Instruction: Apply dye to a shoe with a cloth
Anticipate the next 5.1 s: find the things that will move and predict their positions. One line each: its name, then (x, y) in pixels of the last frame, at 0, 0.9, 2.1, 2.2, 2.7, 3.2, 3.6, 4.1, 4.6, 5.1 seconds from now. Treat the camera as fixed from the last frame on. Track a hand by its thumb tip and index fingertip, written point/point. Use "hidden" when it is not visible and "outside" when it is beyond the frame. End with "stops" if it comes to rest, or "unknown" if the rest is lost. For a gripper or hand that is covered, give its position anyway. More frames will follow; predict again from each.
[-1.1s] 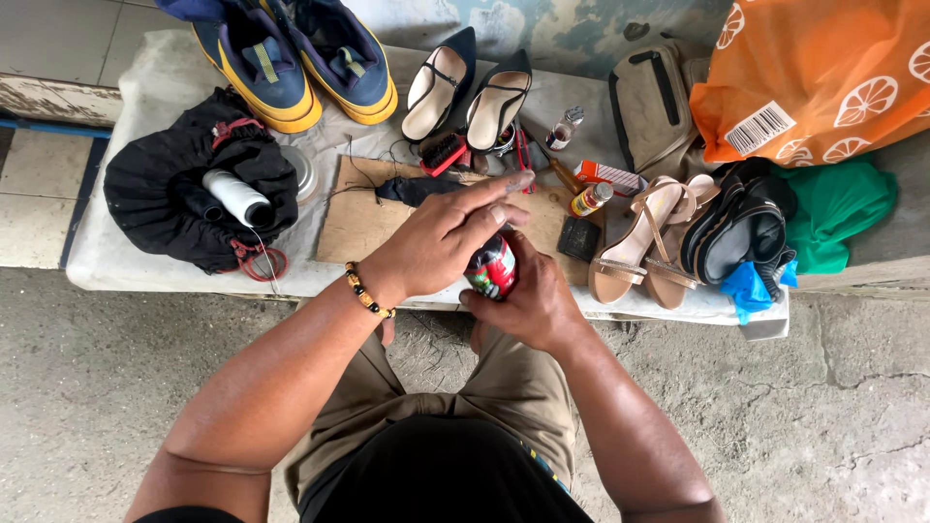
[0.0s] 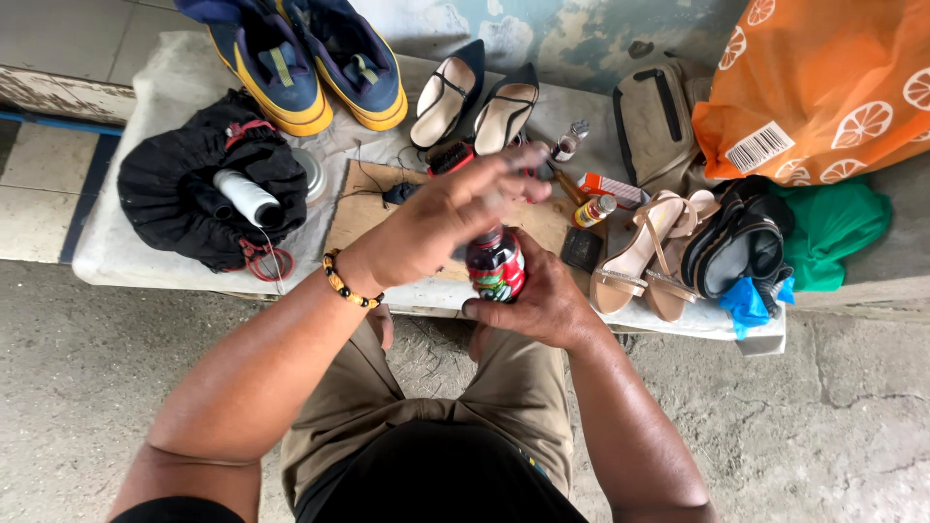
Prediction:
small dye bottle with red label: (494, 266) (476, 278) (518, 257) (507, 244) (490, 238) (490, 247) (508, 242) (488, 256) (506, 237) (526, 233)
small black cloth: (401, 192) (401, 192) (464, 175) (462, 191) (481, 194) (465, 199) (473, 179) (504, 208) (468, 185) (455, 191)
left hand: (515, 220)/(549, 161) (518, 226)/(518, 227) (452, 193)/(450, 196) (455, 183)/(456, 179) (482, 207)/(474, 186) (486, 236)/(489, 196) (454, 192)/(454, 168) (490, 222)/(494, 206) (433, 184)/(441, 178) (425, 217)/(432, 204)
right hand: (470, 315)/(479, 250) (448, 306)/(482, 256) (488, 288)/(524, 245) (480, 277)/(514, 235) (461, 258)/(499, 226) (466, 271)/(502, 243) (479, 284)/(509, 246) (469, 280)/(496, 240) (473, 269)/(509, 227) (500, 249)/(533, 217)

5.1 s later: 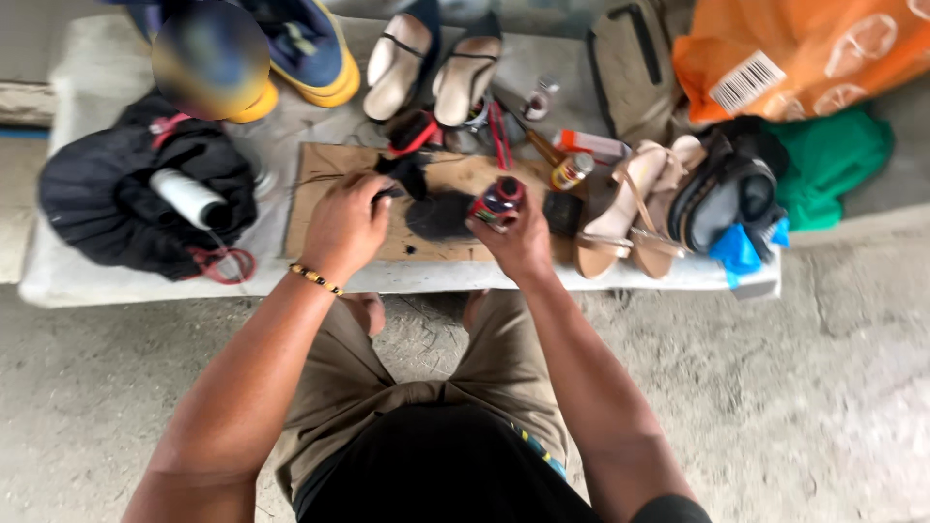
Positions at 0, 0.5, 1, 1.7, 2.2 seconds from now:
small black cloth: (404, 173) (402, 188) (400, 185) (349, 144) (346, 142)
left hand: (386, 200)/(392, 185) (397, 242)/(396, 218) (377, 223)/(376, 214) (356, 194)/(364, 175) (372, 182)/(369, 169)
right hand: (472, 224)/(505, 185) (466, 225)/(504, 181) (474, 311)/(487, 280) (480, 308)/(481, 288) (478, 304)/(479, 288)

